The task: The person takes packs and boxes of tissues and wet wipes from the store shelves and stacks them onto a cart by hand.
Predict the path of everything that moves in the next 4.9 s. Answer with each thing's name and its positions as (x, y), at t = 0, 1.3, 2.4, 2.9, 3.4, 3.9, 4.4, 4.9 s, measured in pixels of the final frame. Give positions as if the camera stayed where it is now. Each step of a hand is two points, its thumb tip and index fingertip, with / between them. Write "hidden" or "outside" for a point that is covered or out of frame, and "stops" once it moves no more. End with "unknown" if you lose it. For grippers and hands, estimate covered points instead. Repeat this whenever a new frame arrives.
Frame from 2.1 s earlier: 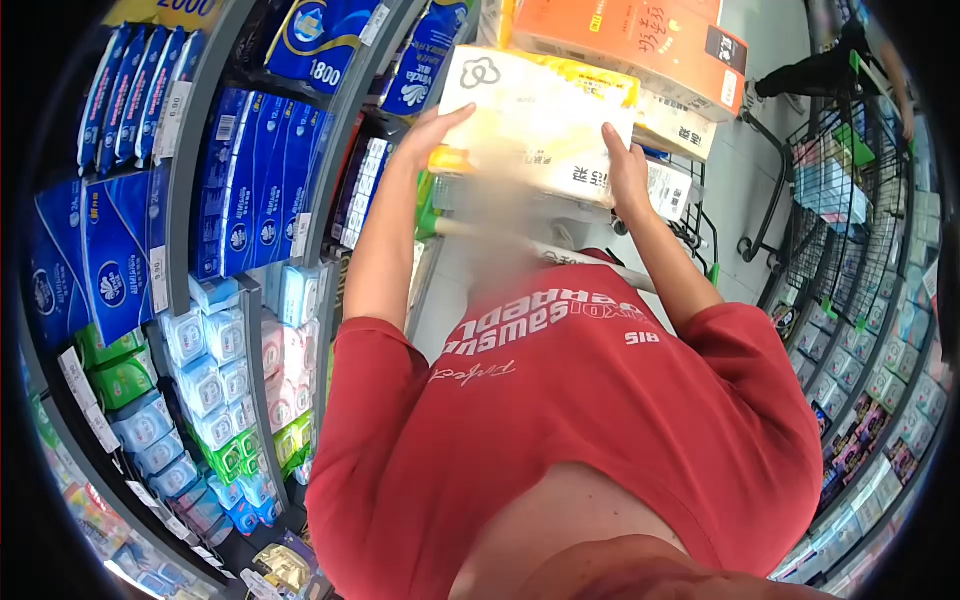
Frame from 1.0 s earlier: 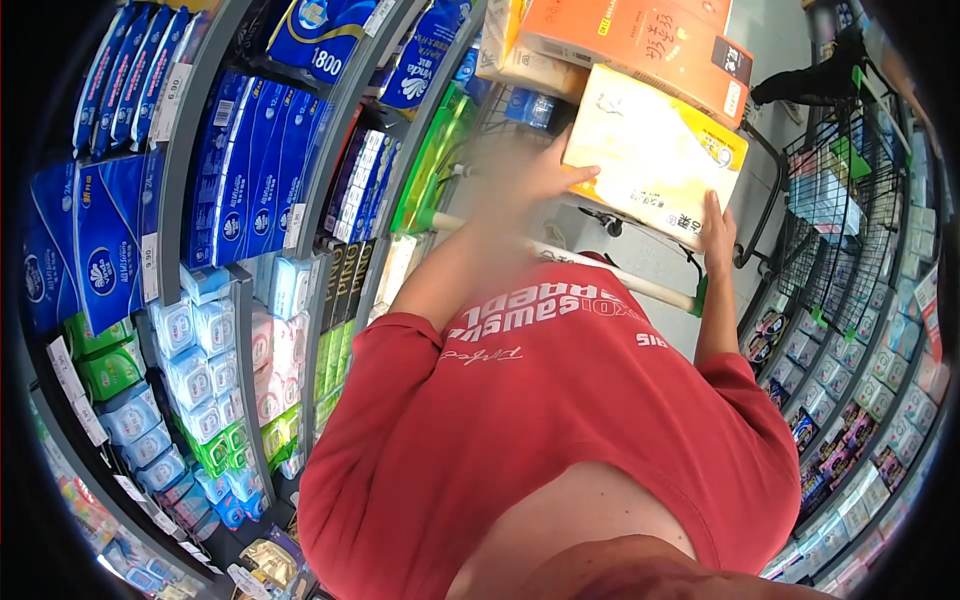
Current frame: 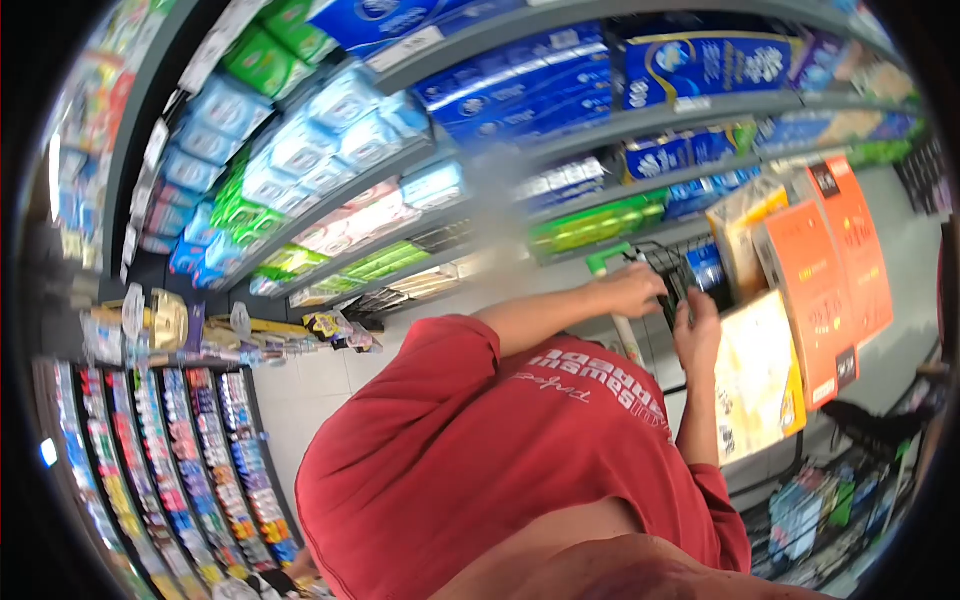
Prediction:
blue Vinda tissue pack: (382, 18) outside hidden hidden hidden (683, 258) (703, 277) (698, 286)
left hand: (654, 313)/(662, 295) (349, 24)/outside unknown
right hand: (683, 304)/(691, 291) outside unknown

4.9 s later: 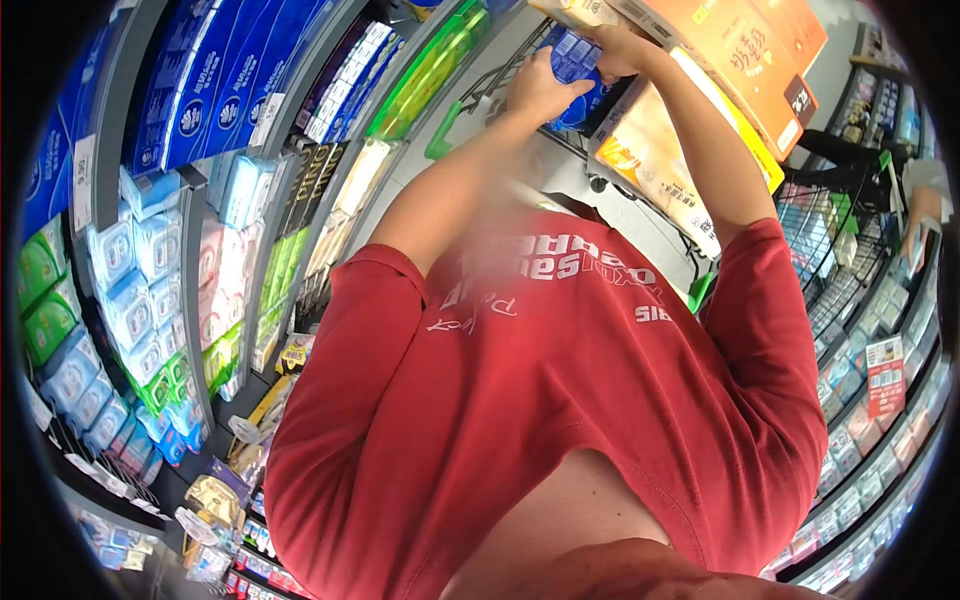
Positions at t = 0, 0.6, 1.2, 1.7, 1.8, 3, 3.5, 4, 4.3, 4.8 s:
blue Vinda tissue pack: (574, 72) (579, 76) (567, 76) (554, 82) (556, 80) (547, 88) (547, 88) (547, 88) hidden hidden
blue Vinda tissue pack: hidden hidden hidden hidden hidden hidden (124, 82) (341, 38) (470, 56) (551, 59)
left hand: (588, 85)/(551, 52) (570, 65)/(533, 43) (560, 105)/(542, 79) (434, 95)/(430, 74) (348, 103)/(342, 85) unknown
right hand: (610, 80)/(574, 36) (581, 51)/(557, 32) (567, 69)/(567, 30) (566, 71)/(564, 32) (556, 66)/(555, 41) unknown

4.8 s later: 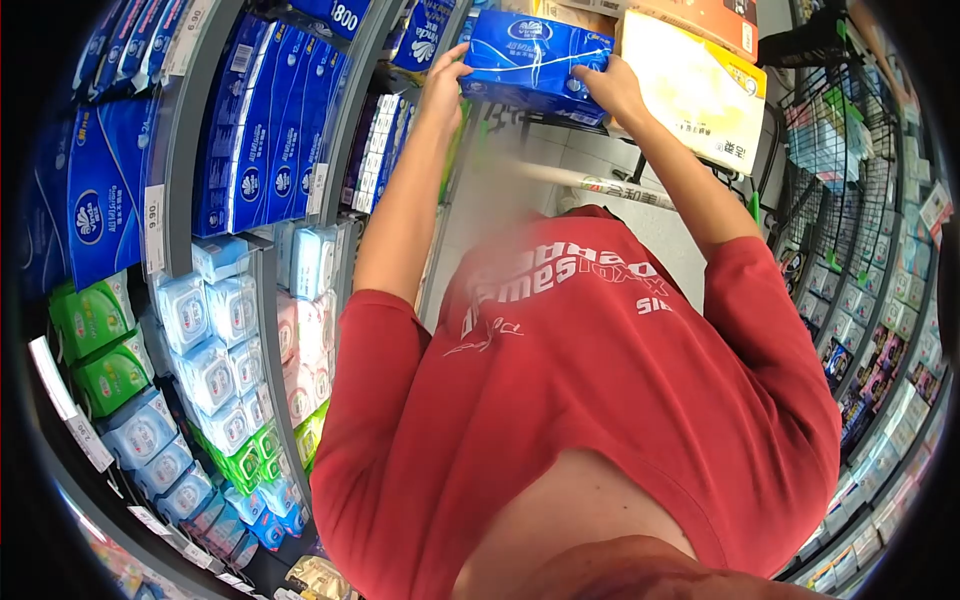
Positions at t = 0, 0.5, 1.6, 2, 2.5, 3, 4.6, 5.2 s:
blue Vinda tissue pack: (537, 63) (550, 58) (570, 72) (562, 66) (554, 86) (554, 86) (554, 86) hidden
blue Vinda tissue pack: (105, 198) (105, 198) (105, 198) (105, 198) (105, 198) (106, 201) (479, 54) (580, 67)
left hand: (470, 70)/(471, 48) (502, 79)/(492, 49) (563, 114)/(551, 78) (562, 115)/(540, 86) (256, 139)/(229, 122) (108, 266)/(86, 293) (467, 89)/(395, 59) (558, 94)/(517, 79)
right hand: (573, 69)/(591, 76) (563, 95)/(590, 58) (565, 98)/(558, 75) (566, 101)/(564, 80) (448, 52)/(437, 23) unknown

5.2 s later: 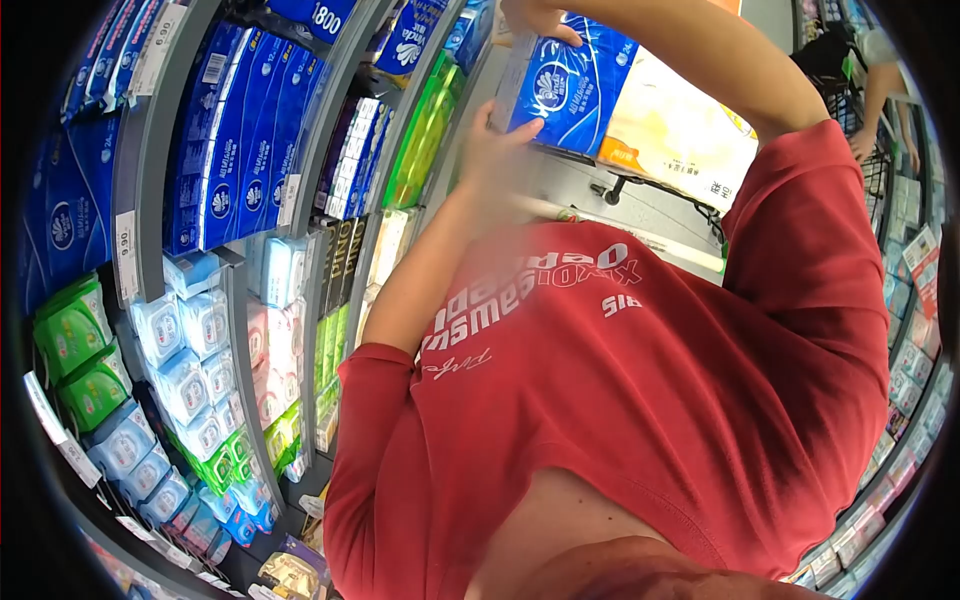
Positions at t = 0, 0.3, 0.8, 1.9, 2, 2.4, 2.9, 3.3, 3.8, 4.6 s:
shopping cart with green and white handle: (612, 177) (612, 177) (612, 177) (612, 177) (612, 177) (612, 177) (590, 172) (551, 194) (509, 229) (487, 292)
left hand: (538, 124)/(498, 101) (523, 131)/(506, 121) (547, 134)/(506, 91) (554, 124)/(524, 90) (555, 127)/(523, 90) (525, 126)/(496, 98) (475, 183)/(481, 171) (438, 191)/(452, 182) (397, 224)/(408, 214) (361, 288)/(360, 274)
right hand: (588, 38)/(564, 20) (523, 58)/(508, 39) (646, 25)/(647, 27) (667, 71)/(685, 63) (666, 70)/(685, 63) (645, 74)/(661, 61) (521, 200)/(533, 203) (482, 233)/(513, 223) (446, 265)/(470, 254) (431, 330)/(432, 323)

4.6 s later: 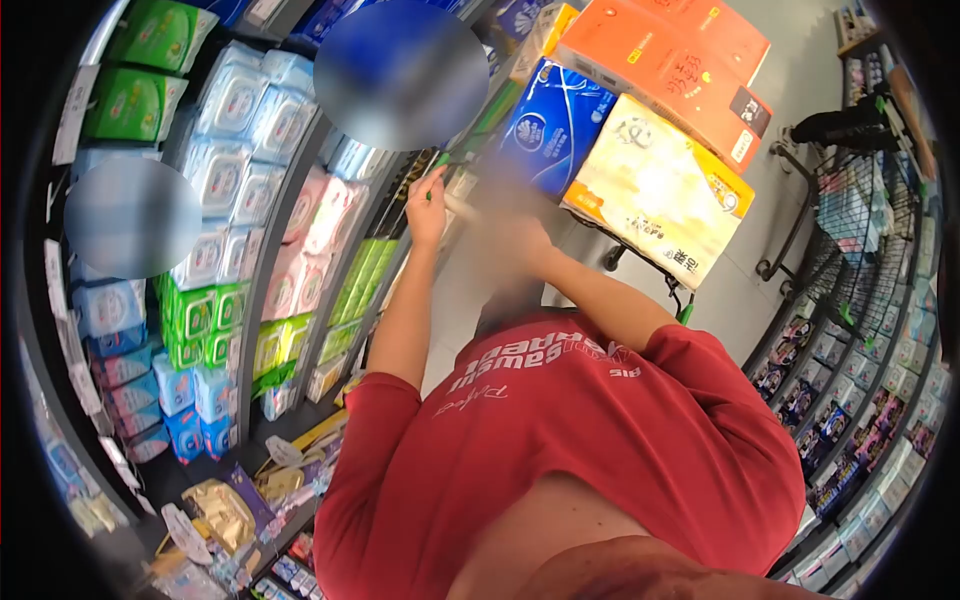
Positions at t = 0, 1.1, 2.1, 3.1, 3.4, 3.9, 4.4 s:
shopping cart with green and white handle: (567, 210) (552, 266) (544, 269) stops
light blue wet wipes pack: (202, 252) (202, 252) (195, 186) (585, 98) (604, 82) (578, 86) (578, 86)
left hand: (440, 183)/(444, 170) (427, 274)/(429, 252) (215, 200)/(186, 194) (568, 80)/(539, 58) (575, 74)/(570, 60) (404, 135)/(402, 115) (194, 270)/(168, 267)
right hand: (498, 242)/(499, 238) (489, 300)/(505, 287) (224, 159)/(198, 154) (597, 84)/(612, 81) (614, 71)/(638, 67) (485, 52)/(483, 30) (201, 248)/(172, 236)

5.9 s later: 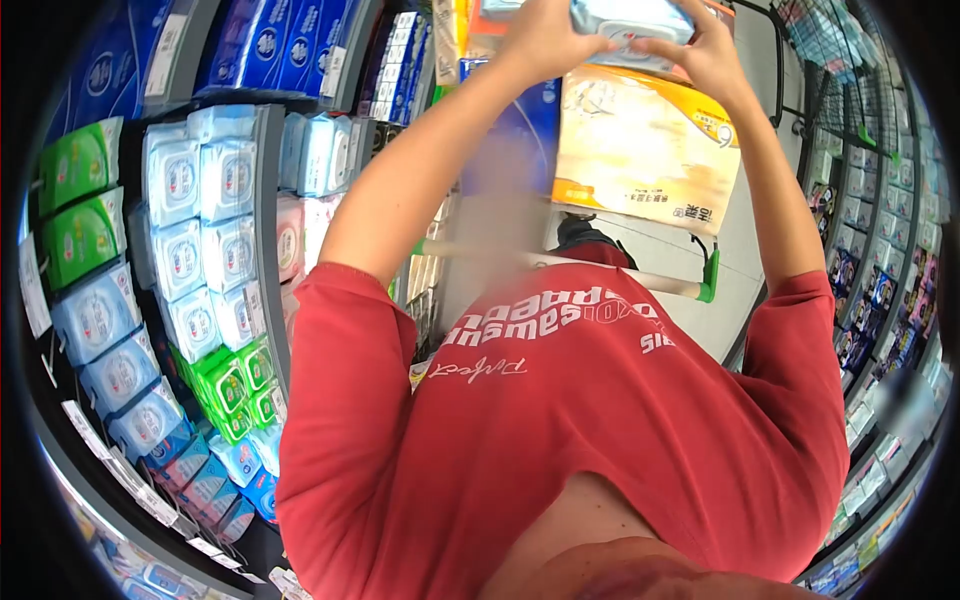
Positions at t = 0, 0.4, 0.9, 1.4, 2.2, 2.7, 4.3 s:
light blue wet wipes pack: (633, 27) (650, 17) (613, 2) (628, 1) stops
light blue wet wipes pack: (190, 322) (190, 322) (190, 322) (190, 322) (197, 327) (194, 355) hidden
left hand: (618, 38)/outside (626, 13)/outside (495, 48)/(489, 24) (223, 294)/(210, 287) (199, 347)/(179, 351) (211, 353)/(182, 366) outside
right hand: (643, 44)/outside (653, 14)/outside outside (250, 195)/(232, 196) (188, 293)/(173, 301) (192, 321)/(173, 333) outside

